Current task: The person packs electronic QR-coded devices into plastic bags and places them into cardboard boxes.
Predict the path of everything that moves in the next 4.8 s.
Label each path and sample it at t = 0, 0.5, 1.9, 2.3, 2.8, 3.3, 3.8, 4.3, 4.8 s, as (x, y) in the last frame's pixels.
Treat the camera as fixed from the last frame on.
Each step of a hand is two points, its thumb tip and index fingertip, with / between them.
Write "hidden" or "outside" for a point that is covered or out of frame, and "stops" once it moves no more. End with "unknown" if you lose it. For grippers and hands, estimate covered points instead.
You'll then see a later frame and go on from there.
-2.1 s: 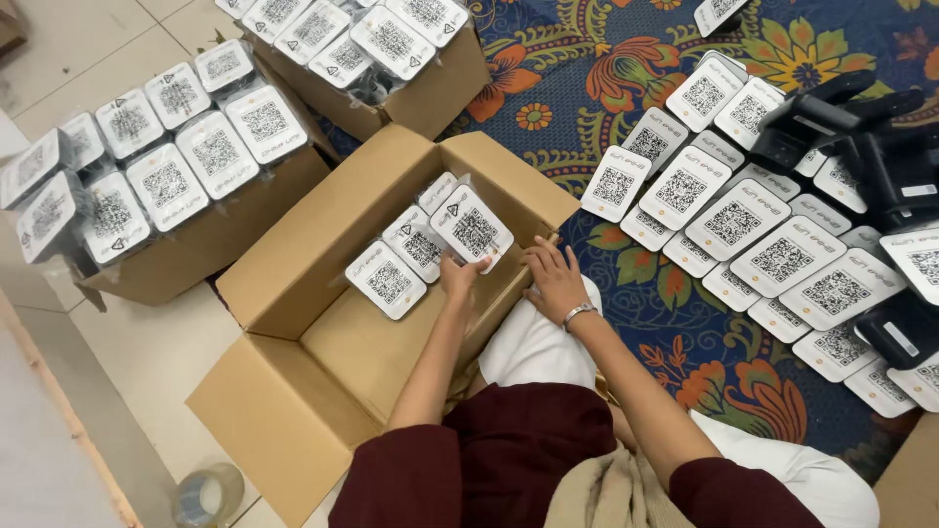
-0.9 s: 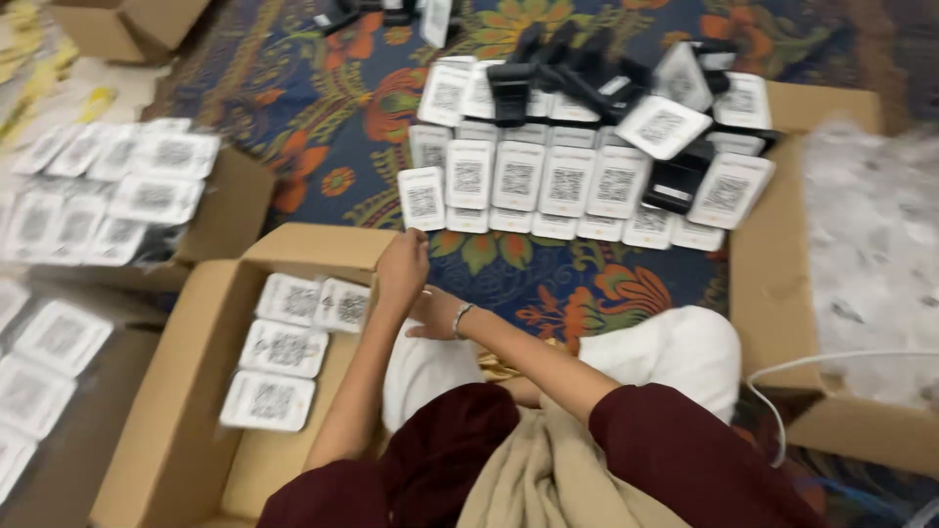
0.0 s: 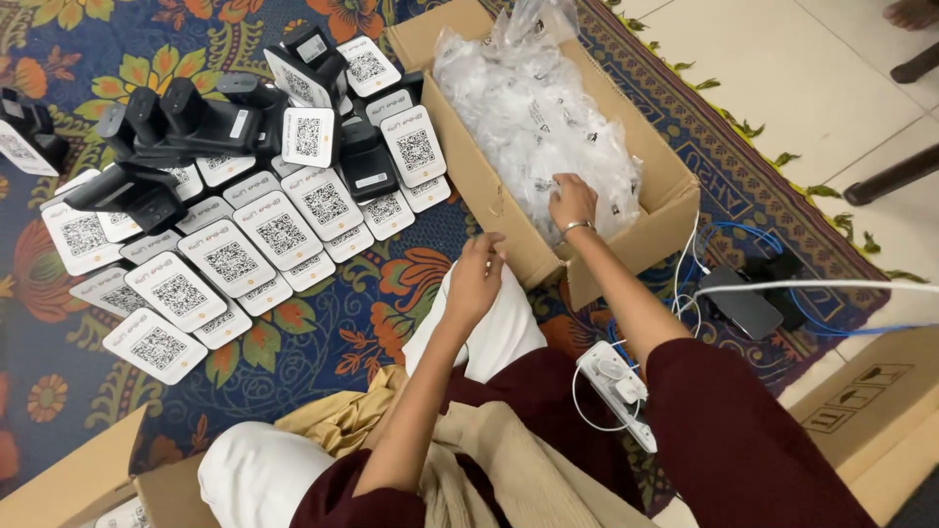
clear plastic bag: (575, 198) (353, 303) (291, 362) (286, 365) (297, 369) (301, 369) (325, 342) (315, 329) (252, 344)
black and white QR device: (307, 136) (307, 136) (307, 136) (307, 136) (307, 136) (307, 136) (307, 136) (307, 136) (301, 160)
left hand: (502, 256)/(501, 240) (325, 314)/(326, 303) (233, 384)/(219, 384) (237, 383)/(241, 390) (203, 393)/(219, 396) (196, 399)/(203, 407) (361, 361)/(324, 331) (332, 364)/(301, 330) (227, 351)/(221, 334)
right hand: (553, 194)/(555, 177) (379, 305)/(366, 293) (325, 334)/(316, 318) (301, 384)/(294, 311) (346, 326)/(337, 299) (358, 320)/(355, 281) (365, 327)/(356, 286) (334, 334)/(315, 305) (304, 188)/(331, 171)

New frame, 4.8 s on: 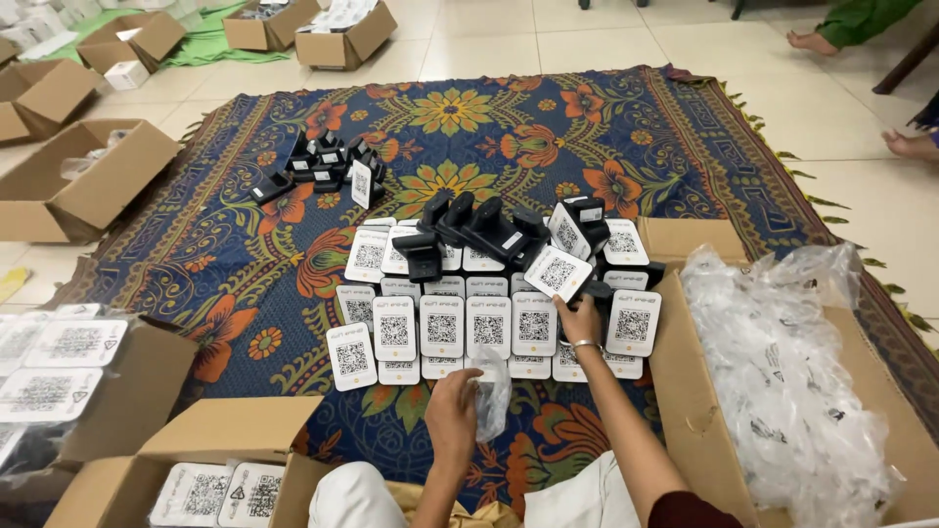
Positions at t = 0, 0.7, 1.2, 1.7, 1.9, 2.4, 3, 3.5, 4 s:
clear plastic bag: (489, 393) (478, 397) (447, 416) (465, 488) (457, 502) (462, 442) (493, 447) (488, 440) (469, 449)
black and white QR device: (558, 274) (567, 377) (502, 443) (518, 440) (512, 430) (506, 441) (547, 409) (516, 436) (467, 464)
left hand: (469, 386)/(474, 372) (461, 403)/(463, 389) (420, 427)/(427, 410) (438, 445)/(453, 420) (436, 449)/(448, 417) (436, 450)/(446, 408) (454, 450)/(461, 401) (466, 450)/(476, 403) (520, 484)/(541, 425)
right hand: (555, 296)/(580, 294) (577, 414)/(564, 387) (545, 398)/(520, 399) (562, 406)/(540, 403) (561, 405)/(541, 412) (547, 415)/(536, 411) (596, 412)/(574, 410) (549, 427)/(544, 424) (523, 464)/(523, 434)

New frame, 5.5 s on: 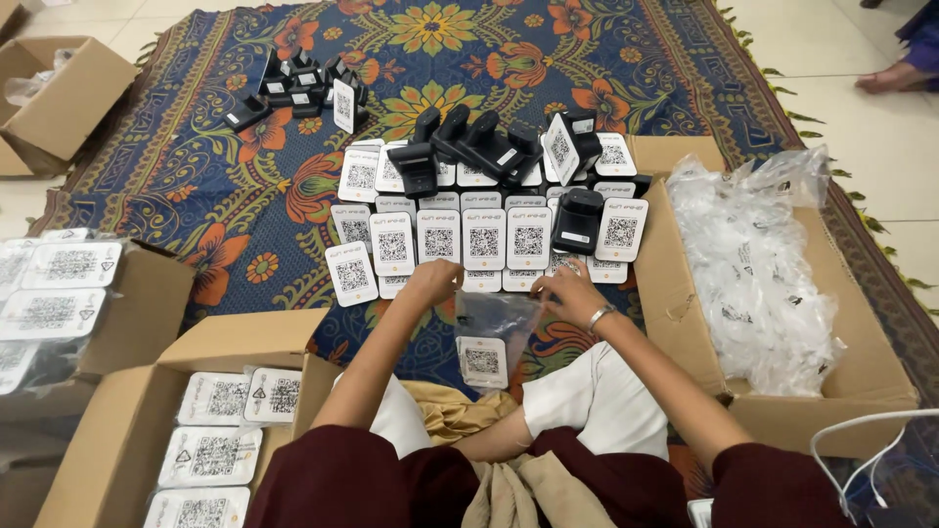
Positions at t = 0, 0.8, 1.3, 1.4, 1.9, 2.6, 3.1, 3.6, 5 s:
QR device in clear wrap: (274, 395) (274, 395) (274, 395) (274, 395) (274, 395) (283, 385) (270, 384) (271, 384) (263, 362)
clear plastic bag: (487, 337) (497, 358) (505, 361) (511, 358) (464, 304) (242, 483) (282, 427) (302, 437) (258, 410)
black and white QR device: (483, 361) (497, 370) (507, 368) (511, 361) (465, 306) (242, 483) (282, 427) (302, 437) (258, 410)
left hand: (452, 286)/(453, 282) (496, 329)/(488, 312) (520, 348)/(511, 323) (519, 326)/(504, 301) (445, 329)/(440, 323) (244, 498)/(228, 488) (270, 451)/(254, 446) (300, 451)/(294, 443) (480, 255)/(473, 237)
right hand: (543, 311)/(535, 294) (497, 314)/(495, 313) (516, 332)/(512, 331) (525, 331)/(522, 330) (464, 319)/(477, 297) (298, 424)/(304, 411) (291, 437)/(259, 393) (291, 439)/(260, 398) (481, 262)/(472, 242)

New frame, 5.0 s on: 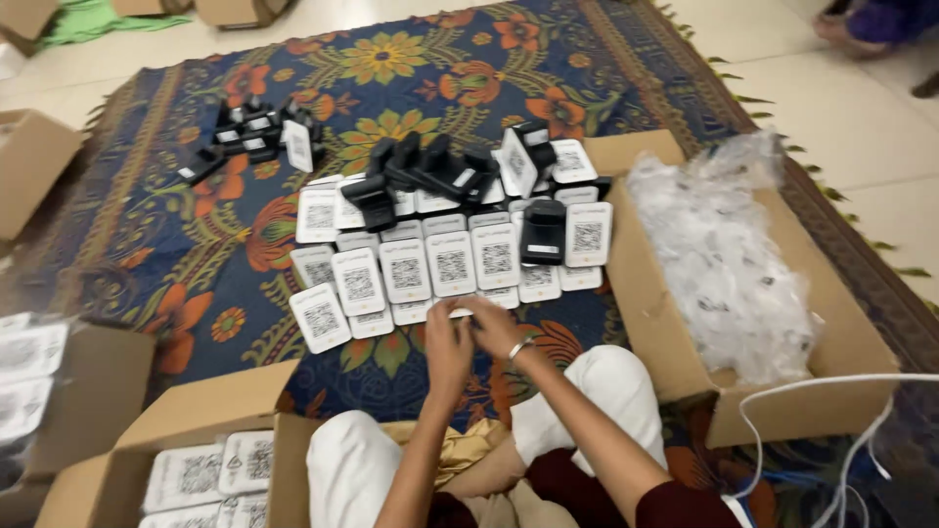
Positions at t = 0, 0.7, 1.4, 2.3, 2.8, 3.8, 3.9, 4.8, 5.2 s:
clear plastic bag: hidden hidden (697, 306) (522, 321) (533, 347) (486, 346) (495, 344) (534, 320) (534, 314)
left hand: (464, 320)/(453, 302) (659, 334)/(657, 314) (609, 331)/(608, 321) (491, 329)/(493, 332) (473, 320)/(457, 313) (434, 321)/(430, 326) (433, 322)/(433, 333) (457, 290)/(455, 310) (454, 272)/(450, 288)
right hand: (466, 324)/(454, 303) (653, 304)/(677, 280) (679, 302)/(695, 290) (554, 317)/(555, 308) (586, 310)/(585, 313) (538, 328)/(533, 326) (559, 320)/(556, 316) (577, 340)/(596, 275) (600, 305)/(598, 261)

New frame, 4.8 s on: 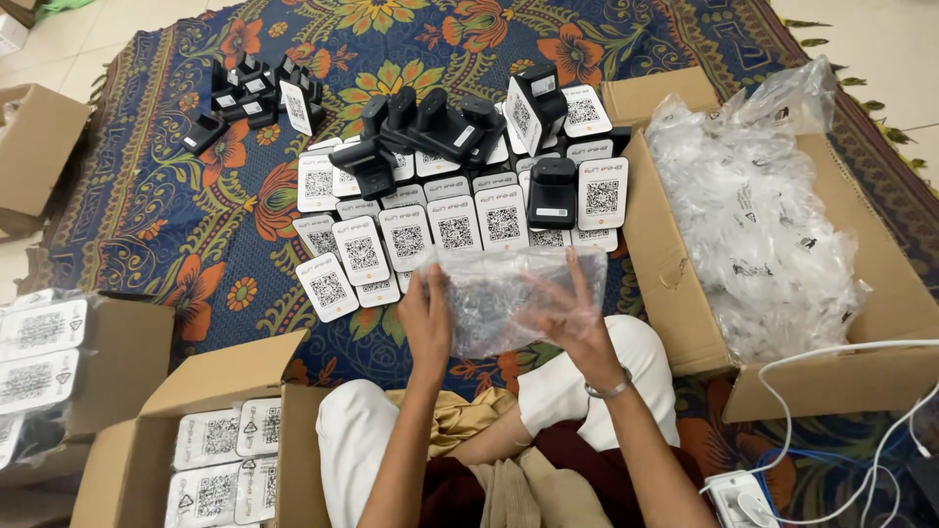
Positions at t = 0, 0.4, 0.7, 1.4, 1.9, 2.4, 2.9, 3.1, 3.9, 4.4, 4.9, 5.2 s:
clear plastic bag: (511, 299) (511, 293) (498, 288) (528, 284) (521, 265) (491, 295) (394, 314) (370, 318) (447, 353) (435, 331) (384, 353) (431, 317)
black and white QR device: (552, 194) (552, 194) (552, 194) (552, 194) (552, 194) (554, 207) (499, 250) (491, 237) (484, 297) (475, 310) (455, 335) (426, 321)
left hand: (433, 268)/(434, 287) (428, 250)/(427, 265) (427, 241)/(411, 247) (513, 288)/(514, 274) (505, 268)/(510, 248) (459, 297)/(461, 282) (355, 321)/(332, 311) (321, 334)/(298, 326) (410, 307)/(415, 284) (435, 312)/(414, 279) (443, 320)/(444, 293) (500, 336)/(511, 306)
right hand: (549, 324)/(575, 251) (579, 284)/(578, 235) (563, 286)/(569, 237) (563, 281)/(537, 276) (555, 232)/(548, 204) (556, 243)/(549, 211) (535, 273)/(522, 258) (533, 271)/(515, 255) (510, 281)/(500, 288) (494, 295)/(494, 287) (484, 317)/(482, 317) (483, 329)/(481, 308)

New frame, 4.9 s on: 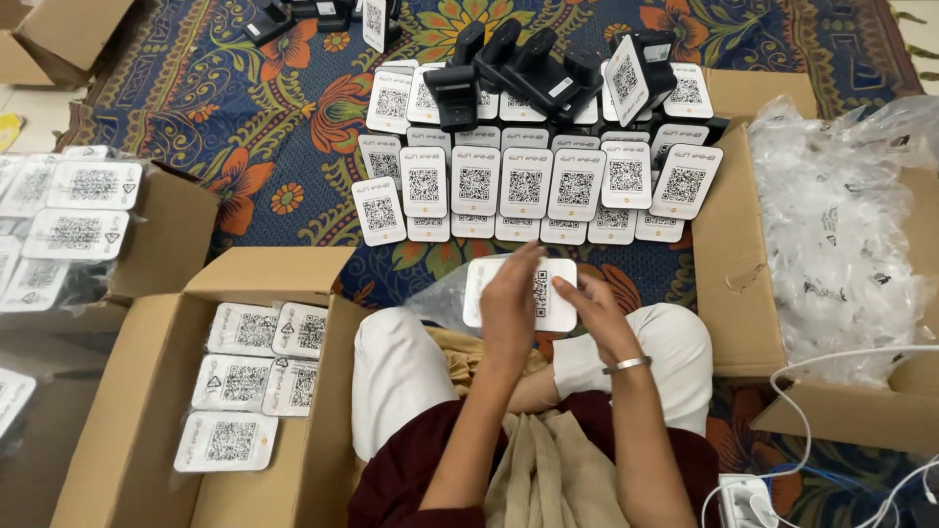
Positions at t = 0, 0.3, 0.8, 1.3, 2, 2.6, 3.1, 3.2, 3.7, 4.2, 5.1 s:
clear plastic bag: (458, 298) (498, 269) (543, 260) (566, 253) (594, 246) (562, 247) (512, 278) (506, 287) (511, 287) (515, 284) (535, 306)
black and white QR device: (519, 293) (491, 272) (523, 249) (572, 233) (589, 231) (549, 238) (507, 288) (502, 297) (503, 305) (506, 309) (535, 312)
left hand: (527, 277)/(536, 250) (578, 307)/(598, 279) (571, 272)/(565, 229) (565, 292)/(572, 258) (594, 261)/(605, 218) (575, 276)/(571, 236) (532, 300)/(504, 282) (508, 300)/(488, 276) (499, 261)/(500, 252) (449, 232)/(445, 217) (552, 299)/(546, 266)
right hand: (557, 282)/(549, 281) (544, 293)/(543, 272) (583, 276)/(569, 270) (607, 267)/(588, 249) (625, 271)/(624, 244) (576, 272)/(584, 237) (513, 283)/(503, 259) (507, 275)/(497, 261) (552, 289)/(554, 285) (567, 260)/(585, 240) (538, 270)/(535, 284)

